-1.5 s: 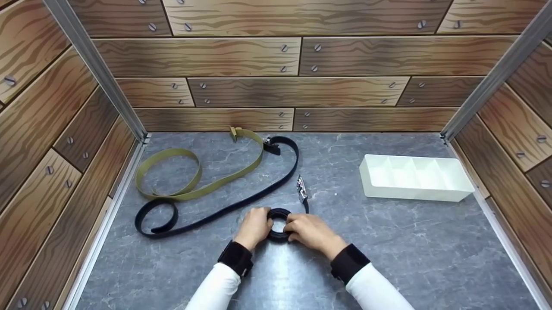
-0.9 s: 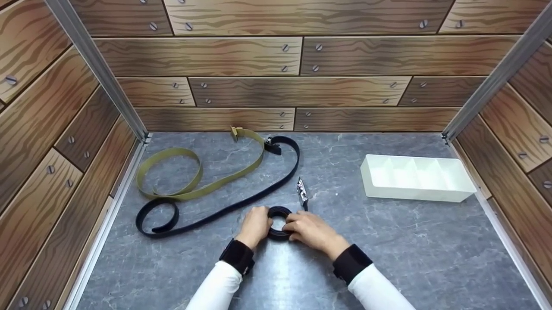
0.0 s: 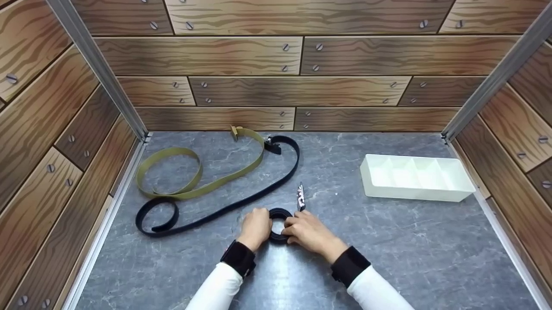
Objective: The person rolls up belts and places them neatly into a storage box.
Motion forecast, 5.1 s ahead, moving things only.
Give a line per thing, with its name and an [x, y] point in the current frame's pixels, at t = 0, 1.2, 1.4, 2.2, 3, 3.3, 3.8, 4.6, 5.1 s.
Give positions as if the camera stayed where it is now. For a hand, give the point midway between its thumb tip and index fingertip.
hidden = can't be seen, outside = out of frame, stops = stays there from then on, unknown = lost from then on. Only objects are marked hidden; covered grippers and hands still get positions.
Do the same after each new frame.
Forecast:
black belt with silver buckle: [279, 224] [278, 224] [279, 225] [277, 224] [292, 209] [293, 212] [293, 206] [299, 207] [343, 173]
left hand: [277, 221] [276, 225] [276, 225] [281, 225] [293, 210] [296, 212] [292, 207] [295, 206] [286, 214]
right hand: [292, 241] [292, 240] [293, 241] [292, 225] [306, 213] [304, 214] [308, 204] [309, 202] [352, 170]

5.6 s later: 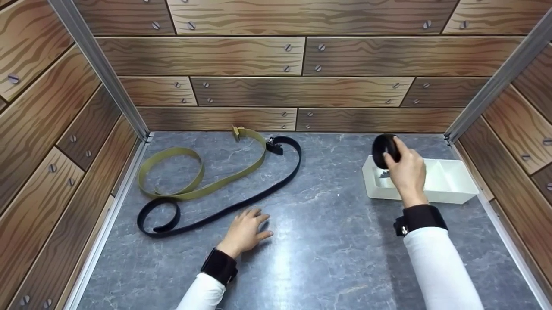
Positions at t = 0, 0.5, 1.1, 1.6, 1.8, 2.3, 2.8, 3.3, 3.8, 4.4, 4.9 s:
black belt with silver buckle: [384, 152] [381, 164] [377, 165] [365, 161] [356, 158] [354, 158] [360, 163] stops
dark navy belt with black buckle: [233, 208] [233, 208] [233, 208] [233, 208] [233, 208] [233, 208] [234, 206] [269, 215] [295, 224] [331, 217] [329, 219]
white divided storage box: [426, 179] [426, 179] [426, 179] [408, 178] [400, 174] stops
left hand: [279, 225] [276, 229] [275, 230] [276, 229] [276, 229] [267, 217] [240, 211] [270, 221] [276, 217] [234, 208] [252, 205]
right hand: [394, 150] [390, 163] [383, 167] [372, 165] [364, 162] [361, 160] [315, 193] [293, 215] [311, 220] [347, 207] [294, 241]

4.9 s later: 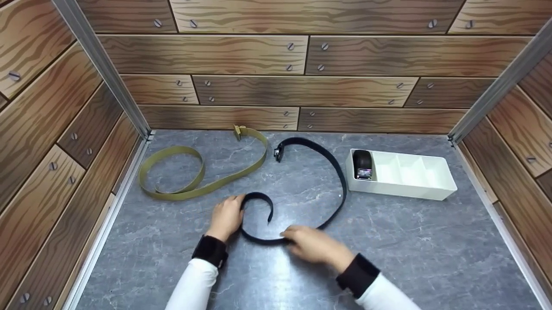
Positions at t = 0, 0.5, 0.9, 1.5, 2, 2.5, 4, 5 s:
dark navy belt with black buckle: [330, 220] [332, 218] [333, 216] [334, 214] [334, 215] [337, 213] [345, 196] [344, 198]
left hand: [253, 205] [249, 214] [263, 214] [278, 216] [274, 218] [270, 218] [270, 221] [276, 231]
right hand: [295, 241] [301, 244] [301, 246] [299, 248] [298, 250] [302, 246] [326, 219] [309, 226]

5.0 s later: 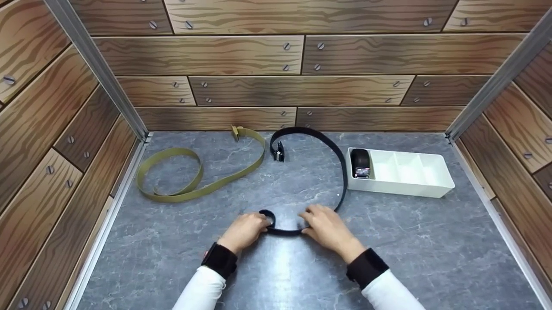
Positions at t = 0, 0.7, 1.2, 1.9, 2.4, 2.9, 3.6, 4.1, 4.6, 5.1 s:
dark navy belt with black buckle: [342, 197] [343, 198] [343, 192] [341, 188] [336, 189] [334, 188] [330, 188] [327, 188] stops
right hand: [308, 225] [288, 233] [288, 232] [286, 234] [290, 237] stops

